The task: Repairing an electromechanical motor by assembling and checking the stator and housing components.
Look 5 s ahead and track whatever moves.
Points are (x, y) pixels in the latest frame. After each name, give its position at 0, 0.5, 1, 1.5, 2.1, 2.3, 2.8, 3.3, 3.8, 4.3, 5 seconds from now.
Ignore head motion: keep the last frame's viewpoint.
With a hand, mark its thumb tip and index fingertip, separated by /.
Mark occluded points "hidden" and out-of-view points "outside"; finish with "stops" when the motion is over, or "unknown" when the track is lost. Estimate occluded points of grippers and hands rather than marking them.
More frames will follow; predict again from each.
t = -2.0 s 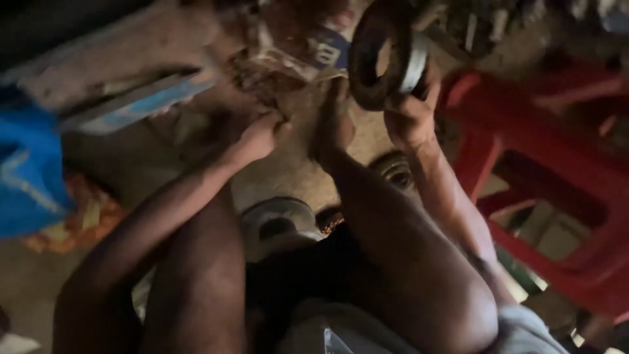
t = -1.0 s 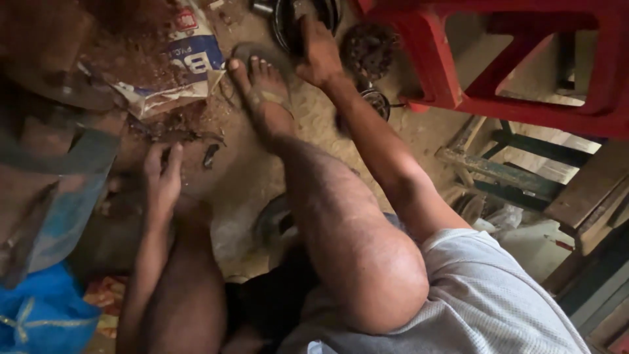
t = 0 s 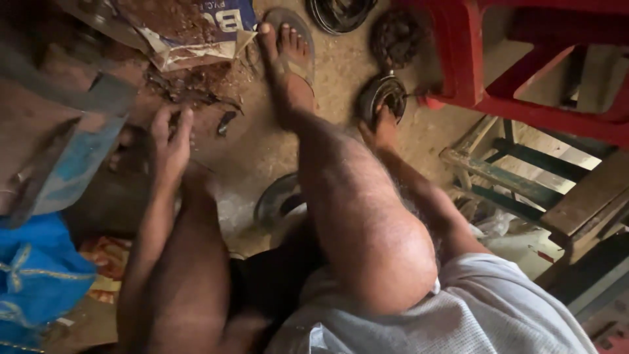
gray stator housing with copper windings: (382, 98) (374, 90) (217, 89) (164, 85) (188, 93) (193, 102) (134, 315) (143, 302) (149, 335) outside outside
left hand: (188, 111)/(187, 113) (208, 114)/(204, 114) (257, 130)/(244, 117) (233, 123)/(213, 105) (237, 134)/(230, 114) (243, 137)/(214, 122) (183, 277)/(134, 216) (175, 281)/(158, 268) (198, 289)/(167, 269) (183, 331)/(149, 297) (233, 347)/(202, 319)
right hand: (361, 120)/(382, 101) (414, 81)/(389, 73) (263, 59)/(239, 57) (240, 97)/(195, 46) (243, 30)/(225, 42) (245, 27)/(225, 38) (137, 260)/(147, 198) (72, 226)/(21, 163) unknown

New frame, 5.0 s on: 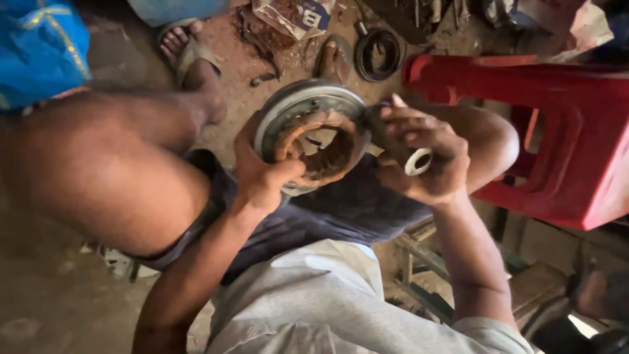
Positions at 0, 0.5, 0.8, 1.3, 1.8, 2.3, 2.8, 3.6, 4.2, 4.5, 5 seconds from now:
gray stator housing with copper windings: (313, 137) (314, 143) (316, 144) (324, 149) (328, 152) (327, 153) (327, 150) (331, 159) (334, 163) (333, 157) (328, 158)
short heavy metal pipe: (398, 141) (427, 156) (400, 160) (410, 167) (460, 238) (471, 257) (443, 241) (440, 203) (446, 233) (454, 211) (495, 182)
left hand: (298, 162)/(293, 122) (293, 170)/(294, 127) (301, 172)/(305, 132) (304, 174)/(308, 133) (306, 181)/(302, 130) (306, 184)/(303, 138) (303, 181)/(299, 124) (317, 187)/(311, 132) (320, 190)/(315, 134) (317, 185)/(313, 130) (311, 180)/(309, 134)
right hand: (380, 171)/(412, 138) (411, 174)/(438, 153) (398, 200)/(402, 159) (395, 202)/(412, 161) (450, 234)/(462, 221) (415, 210)/(417, 189) (402, 206)/(408, 178) (393, 211)/(411, 211) (388, 197)/(397, 201) (395, 216)/(417, 239) (469, 195)/(513, 181)

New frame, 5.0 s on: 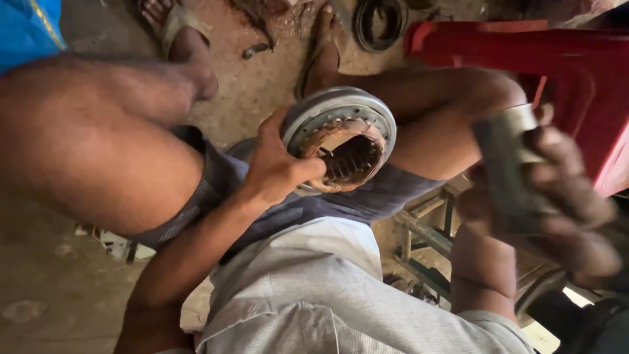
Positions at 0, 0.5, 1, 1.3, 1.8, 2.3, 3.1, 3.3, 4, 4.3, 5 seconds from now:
gray stator housing with copper windings: (338, 140) (330, 119) (335, 111) (357, 110) (369, 91) (397, 25) outside outside outside outside outside
left hand: (320, 162)/(319, 115) (315, 139)/(313, 98) (301, 134)/(315, 87) (306, 114)/(334, 79) (315, 99)/(300, 18) (274, 35)/outside (335, 19)/(326, 2) (323, 12)/(318, 2) (316, 14)/outside (312, 11)/outside (307, 24)/(304, 7)
right hand: (484, 182)/(534, 168) outside unknown

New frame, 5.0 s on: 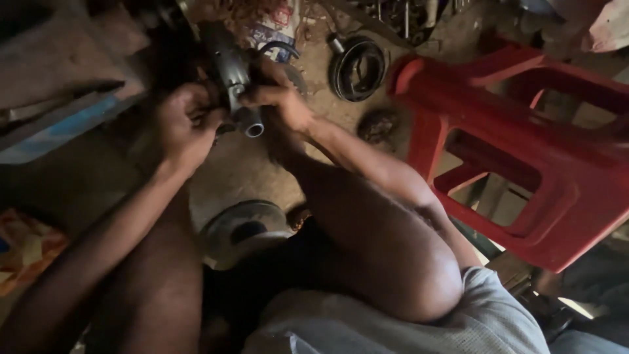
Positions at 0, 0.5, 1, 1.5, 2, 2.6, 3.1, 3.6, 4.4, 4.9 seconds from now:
gray stator housing with copper windings: (227, 71) (224, 66) (219, 65) (215, 68) (214, 66) (214, 64) (210, 59) (211, 57) (208, 58) (202, 55)
left hand: (223, 114)/(214, 100) (214, 113)/(204, 94) (213, 108)/(202, 91) (212, 108)/(200, 92) (211, 107)/(199, 91) (211, 106)/(201, 91) (212, 103)/(201, 87) stops
right hand: (252, 100)/(241, 79) (248, 97)/(239, 72) (243, 95)/(225, 73) (241, 92)/(222, 68) (241, 89)/(219, 64) (241, 84)/(223, 61) (234, 77)/(209, 51) (238, 75)/(214, 48) (232, 71)/(212, 50) (225, 60)/(214, 50)

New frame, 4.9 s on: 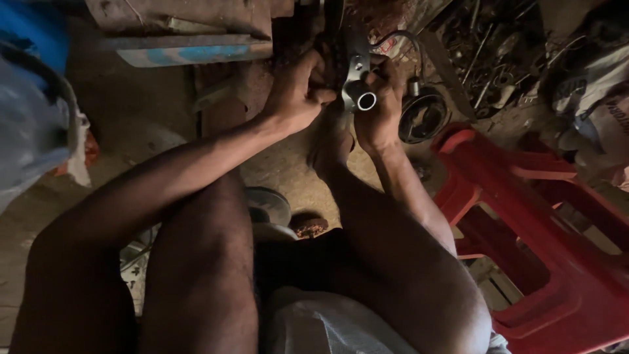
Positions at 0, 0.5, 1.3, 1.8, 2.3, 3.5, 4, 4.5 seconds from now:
right hand: (375, 78)/(367, 62) (382, 79)/(375, 55) (386, 69)/(372, 51) (382, 67)/(369, 50) (392, 63)/(368, 49) (385, 60)/(364, 42) (387, 63)/(362, 38) (382, 64)/(353, 47)

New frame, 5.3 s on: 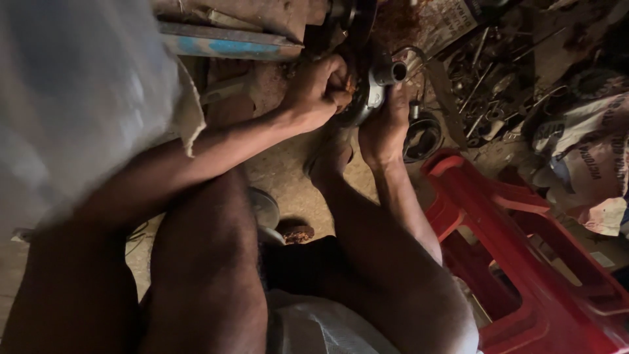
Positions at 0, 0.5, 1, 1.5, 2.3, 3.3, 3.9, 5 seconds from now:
right hand: (403, 81)/(379, 58) (408, 79)/(393, 56) (411, 75)/(398, 53) (410, 75)/(397, 53) (412, 70)/(396, 48) (407, 69)/(395, 46) stops

